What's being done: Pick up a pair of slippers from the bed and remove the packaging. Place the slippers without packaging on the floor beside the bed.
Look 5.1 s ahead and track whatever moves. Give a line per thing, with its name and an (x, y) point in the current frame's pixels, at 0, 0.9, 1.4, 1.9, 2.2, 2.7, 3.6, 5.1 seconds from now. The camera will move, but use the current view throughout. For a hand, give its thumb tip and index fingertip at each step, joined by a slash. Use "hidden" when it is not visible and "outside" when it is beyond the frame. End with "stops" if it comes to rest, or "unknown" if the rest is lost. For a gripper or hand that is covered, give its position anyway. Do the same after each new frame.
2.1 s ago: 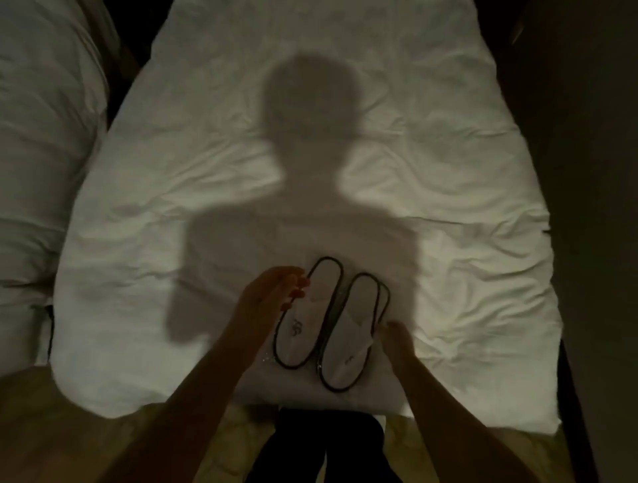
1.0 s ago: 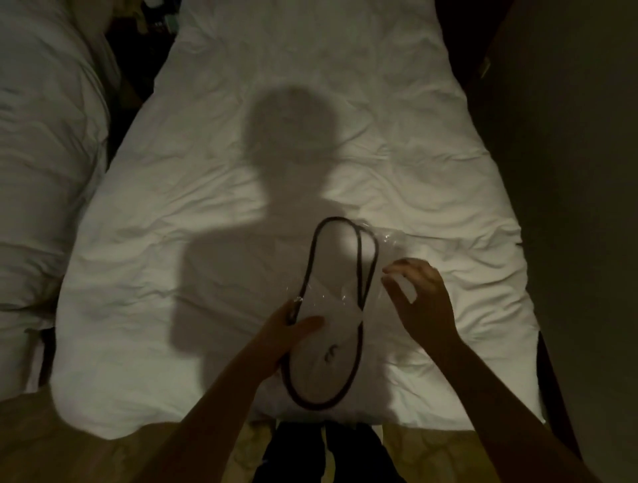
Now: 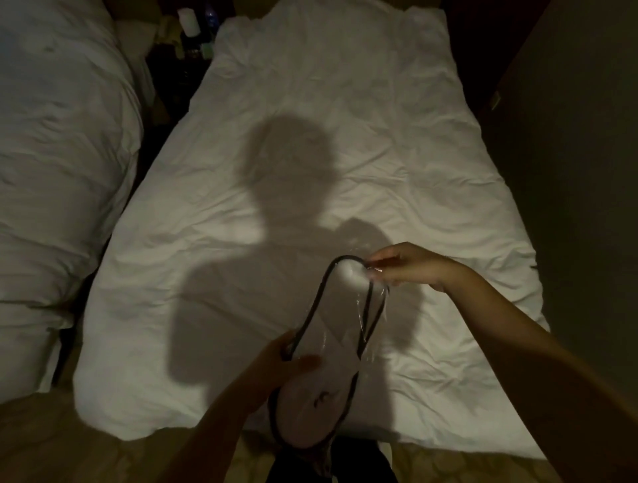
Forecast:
white slipper with dark trim: (322, 353) (452, 227) (460, 292) (479, 304) (633, 280) outside outside hidden
white slipper with dark trim: (376, 307) (514, 175) (518, 239) (536, 263) outside outside outside hidden
clear plastic slipper bag: (329, 351) (335, 321) (333, 294) (364, 300) (384, 304) stops
left hand: (323, 357)/(322, 333) (330, 319)/(330, 311) (329, 302)/(304, 304) (531, 296)/(520, 275) outside outside outside unknown
right hand: (366, 274)/(362, 269) (487, 177)/(496, 165) (497, 235)/(508, 225) (602, 263)/(558, 255) outside outside outside unknown

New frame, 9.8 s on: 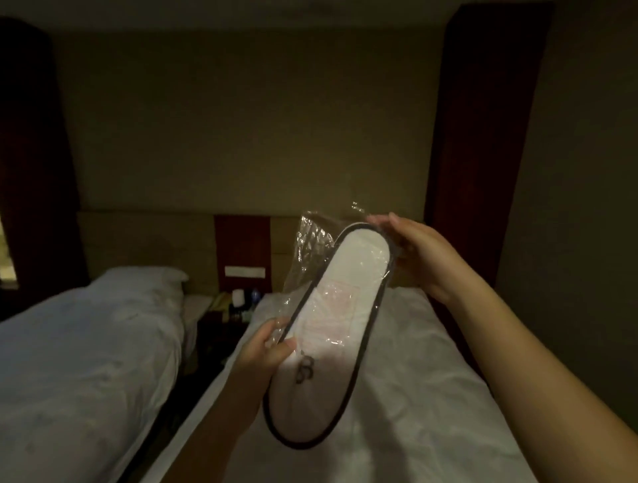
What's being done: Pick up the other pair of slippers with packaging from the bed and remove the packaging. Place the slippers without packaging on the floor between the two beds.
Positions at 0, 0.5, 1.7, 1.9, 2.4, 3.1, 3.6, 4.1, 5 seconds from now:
white slipper with dark trim and logo: (329, 336) (333, 329) (427, 236) (463, 265) (391, 404) outside outside outside outside
white slipper with dark trim and logo: hidden hidden hidden (424, 285) hidden hidden outside outside outside
clear plastic slipper bag: (325, 324) (329, 313) (327, 338) (329, 321) (321, 339) outside hidden hidden hidden
left hand: (294, 342)/(301, 321) (297, 331)/(299, 312) (300, 388)/(306, 383) (302, 372)/(304, 366) (312, 380)/(288, 355) outside outside outside outside
right hand: (384, 219)/(365, 222) (381, 234)/(373, 220) (462, 179)/(465, 179) (462, 187)/(448, 194) (362, 326)/(361, 319) outside outside outside outside

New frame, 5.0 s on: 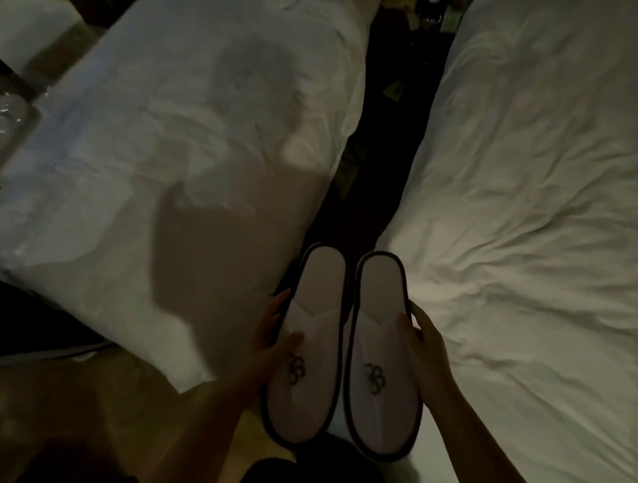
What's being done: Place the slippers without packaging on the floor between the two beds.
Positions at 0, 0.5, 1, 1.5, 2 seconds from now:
white slipper with dark trim and logo: (307, 346) (293, 300) (311, 334) (315, 334) (319, 332)
white slipper with dark trim and logo: (382, 356) (326, 314) (336, 348) (338, 341) (338, 342)
left hand: (303, 332)/(292, 292) (290, 292)/(287, 277) (309, 332)/(306, 320) (312, 334)/(308, 321) (315, 330)/(311, 316)
right hand: (400, 313)/(400, 296) (341, 297)/(346, 292) (347, 338)/(351, 336) (343, 334)/(354, 334) (343, 335)/(358, 337)

